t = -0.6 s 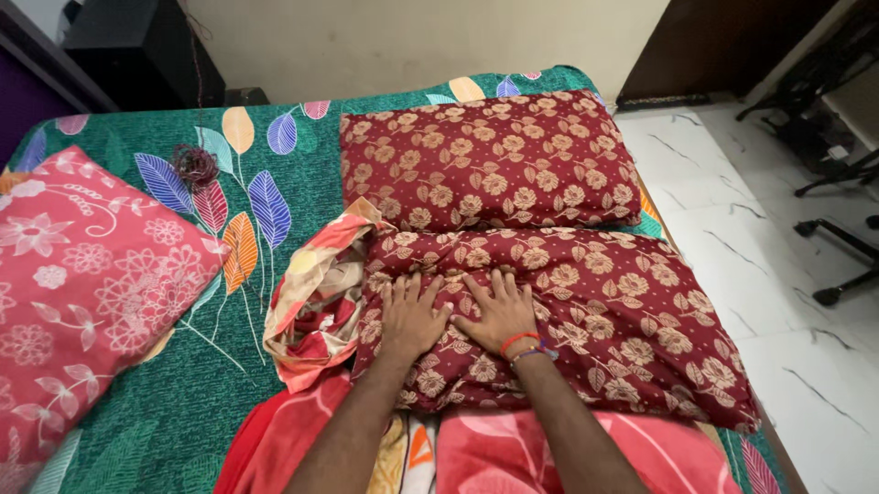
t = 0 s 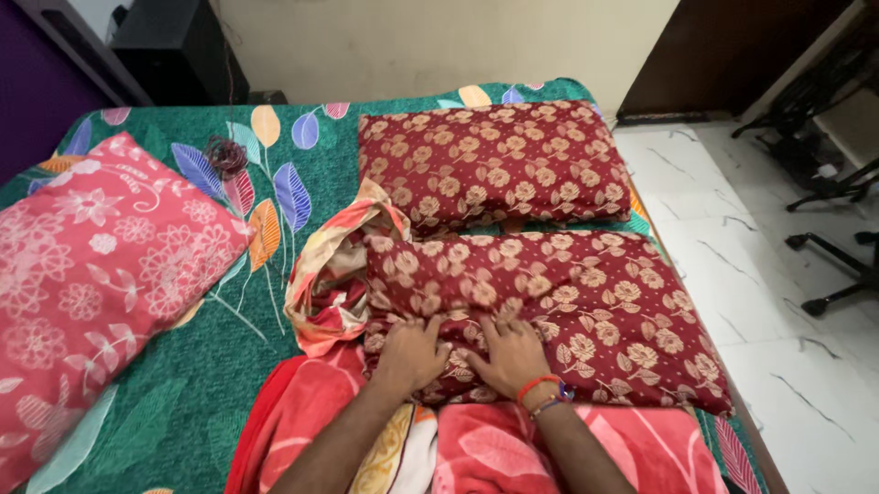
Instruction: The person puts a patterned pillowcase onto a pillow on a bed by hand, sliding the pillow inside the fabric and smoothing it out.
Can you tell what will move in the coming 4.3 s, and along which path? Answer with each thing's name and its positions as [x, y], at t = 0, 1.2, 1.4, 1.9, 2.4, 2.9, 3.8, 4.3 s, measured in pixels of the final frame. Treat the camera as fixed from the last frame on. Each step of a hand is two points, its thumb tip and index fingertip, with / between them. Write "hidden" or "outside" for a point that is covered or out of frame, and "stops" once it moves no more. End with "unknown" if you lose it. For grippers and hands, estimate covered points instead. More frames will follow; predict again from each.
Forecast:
maroon floral pillow: [541, 318] [534, 334] [541, 343] [535, 318] [535, 308] [543, 317] [543, 310] [542, 319]
left hand: [447, 346]/[436, 318] [502, 322]/[490, 310] [510, 334]/[497, 300] [553, 331]/[545, 298] [548, 321]/[541, 293] [458, 363]/[445, 316] [443, 331]/[434, 313] [448, 317]/[431, 301]
right hand: [467, 354]/[485, 320] [535, 335]/[572, 306] [555, 349]/[580, 315] [587, 346]/[611, 301] [586, 331]/[609, 294] [545, 363]/[567, 322] [453, 352]/[470, 308] [482, 326]/[487, 302]

